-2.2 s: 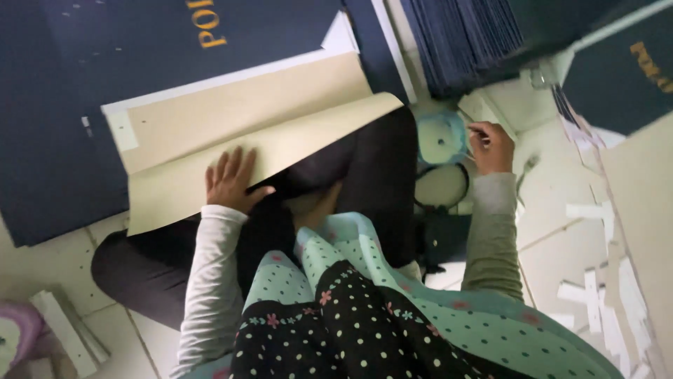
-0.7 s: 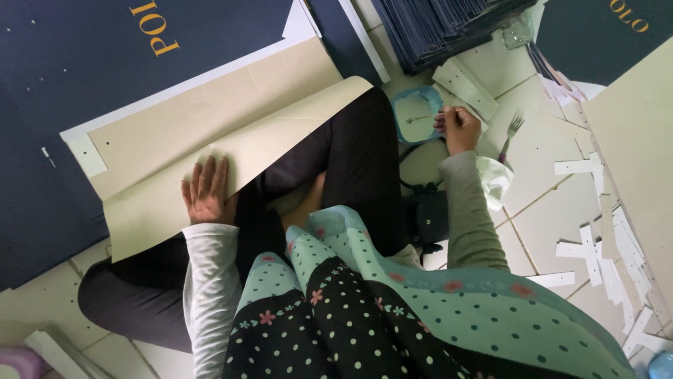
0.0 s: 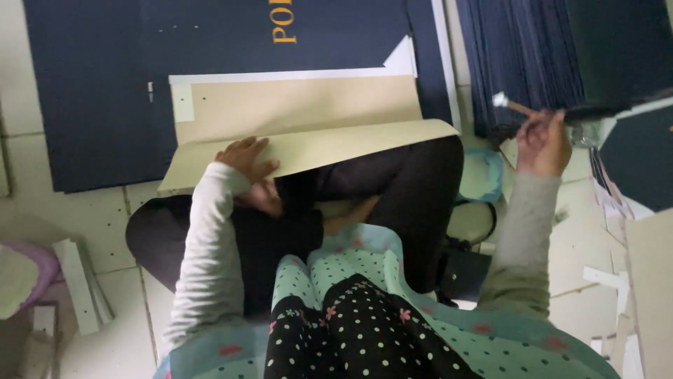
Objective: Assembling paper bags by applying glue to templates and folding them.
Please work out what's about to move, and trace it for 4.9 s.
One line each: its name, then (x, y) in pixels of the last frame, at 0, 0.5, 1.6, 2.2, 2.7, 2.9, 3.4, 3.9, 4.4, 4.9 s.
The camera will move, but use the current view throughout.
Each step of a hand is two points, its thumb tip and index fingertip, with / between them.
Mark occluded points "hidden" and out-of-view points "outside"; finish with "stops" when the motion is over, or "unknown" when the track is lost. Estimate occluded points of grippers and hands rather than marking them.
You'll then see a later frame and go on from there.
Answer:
thin wooden glue brush: (523, 108) (301, 11) (256, 79) (243, 83) (249, 84) (254, 80) (232, 83) (261, 80) (236, 84) (307, 72)
left hand: (272, 167)/(263, 140) (235, 150)/(225, 142) (248, 134)/(229, 109) (248, 136)/(225, 104) (248, 138)/(224, 105) (247, 138)/(225, 106) (248, 138)/(222, 107) (248, 137)/(222, 106) stops
right hand: (563, 116)/(549, 116) (335, 1)/(324, 9) (269, 64)/(266, 70) (254, 67)/(252, 73) (260, 68)/(258, 73) (264, 65)/(262, 71) (242, 67)/(240, 74) (271, 65)/(269, 72) (245, 69)/(242, 76) (321, 60)/(316, 65)

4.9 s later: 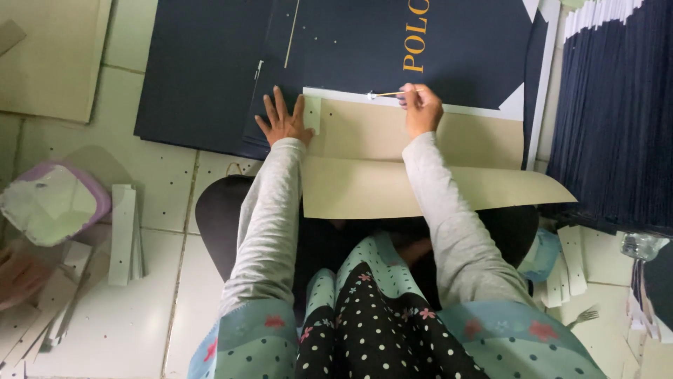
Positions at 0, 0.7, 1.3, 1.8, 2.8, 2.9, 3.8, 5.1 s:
thin wooden glue brush: (392, 94) (358, 88) (360, 87) (351, 83) (399, 87) (378, 86) (375, 87) (395, 95)
right hand: (409, 87)/(402, 90) (374, 84)/(368, 81) (373, 82)/(368, 79) (365, 76)/(360, 75) (410, 83)/(405, 81) (389, 80)/(384, 79) (389, 81)/(385, 80) (410, 93)/(405, 87)

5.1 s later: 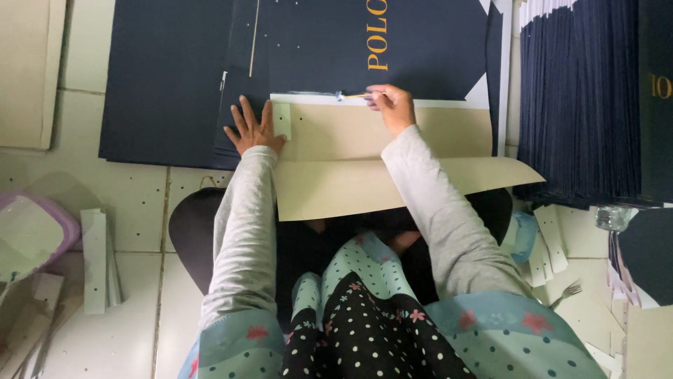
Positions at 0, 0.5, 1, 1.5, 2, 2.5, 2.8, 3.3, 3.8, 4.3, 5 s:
thin wooden glue brush: (361, 96) (411, 95) (383, 99) (401, 103) (400, 93) (413, 103) (430, 103) (411, 105) (528, 143) (523, 233) (524, 228)
left hand: (283, 139)/(267, 102) (284, 138)/(270, 103) (283, 137)/(269, 104) (282, 137)/(268, 104) (282, 136)/(268, 103) (282, 136)/(268, 102) (282, 136)/(268, 103) (283, 137)/(269, 104) (277, 132)/(266, 109) (282, 168)/(283, 154) (290, 170)/(288, 153)
right hand: (376, 92)/(370, 86) (427, 96)/(423, 88) (397, 103)/(396, 96) (418, 112)/(410, 109) (412, 103)/(409, 95) (427, 111)/(420, 108) (447, 109)/(438, 106) (429, 111)/(420, 109) (538, 161)/(539, 157) (529, 244)/(530, 238) (533, 242)/(533, 235)

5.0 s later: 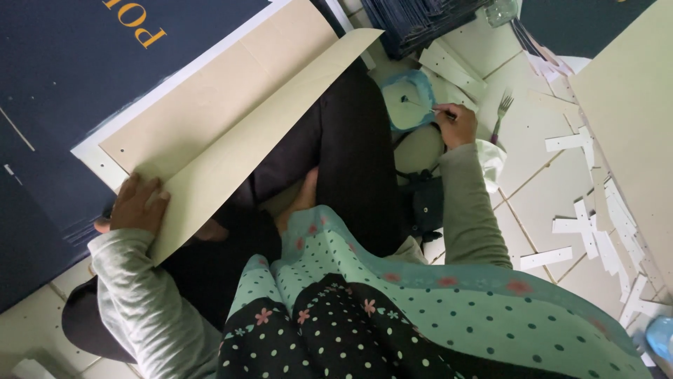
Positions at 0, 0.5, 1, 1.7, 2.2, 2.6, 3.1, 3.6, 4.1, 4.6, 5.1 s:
thin wooden glue brush: (424, 106) (418, 109) outside (243, 52) (225, 59) (266, 34) (235, 50) (242, 45) (272, 28) (290, 24) (272, 42)
left hand: (165, 197)/(156, 181) (165, 198)/(157, 183) (170, 200)/(159, 182) (179, 203)/(168, 187) (178, 202)/(169, 186) (176, 202)/(167, 186) (179, 201)/(168, 185) stops
right hand: (439, 115)/(435, 108) (429, 116)/(426, 112) outside (264, 49)/(252, 49) (246, 53)/(233, 56) (287, 28)/(277, 30) (258, 44)/(242, 46) (265, 38)/(250, 39) (298, 26)/(285, 23) (311, 21)/(302, 25) (285, 43)/(276, 43)

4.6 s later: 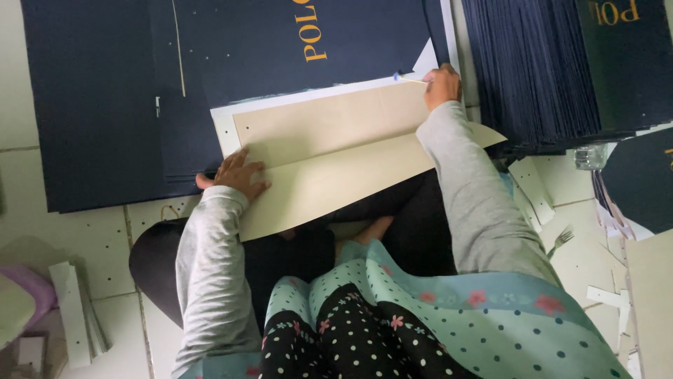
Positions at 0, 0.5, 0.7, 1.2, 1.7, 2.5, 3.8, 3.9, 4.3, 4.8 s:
thin wooden glue brush: (416, 80) (393, 88) (387, 85) (423, 85) (393, 89) (416, 83) (434, 83) (436, 81) (430, 81) (495, 90)
right hand: (435, 85)/(426, 85) (403, 92)/(396, 90) (408, 91)/(401, 88) (435, 91)/(427, 88) (406, 94)/(399, 92) (418, 99)/(413, 96) (439, 107)/(434, 96) (441, 101)/(434, 93) (431, 97)/(425, 96) (498, 114)/(500, 105)

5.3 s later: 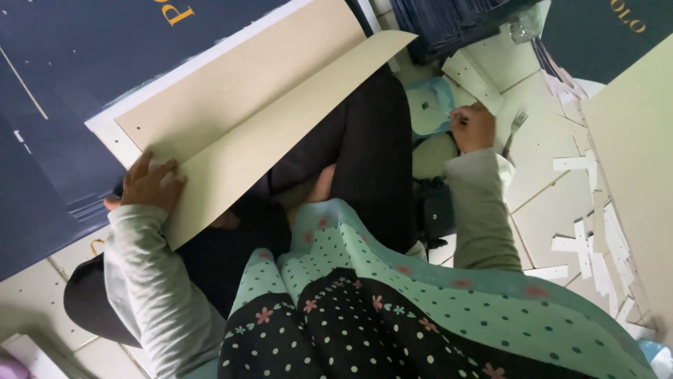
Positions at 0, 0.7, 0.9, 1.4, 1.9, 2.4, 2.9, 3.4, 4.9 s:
thin wooden glue brush: (443, 113) (443, 112) (437, 115) (462, 68) outside (324, 12) (353, 3) (355, 2) (350, 9)
right hand: (455, 118)/(452, 112) (456, 119)/(454, 115) (448, 122)/(446, 118) (479, 78)/(477, 81) outside (340, 12)/(333, 13) (368, 6)/(363, 9) (369, 10)/(362, 8) (360, 13)/(355, 13)

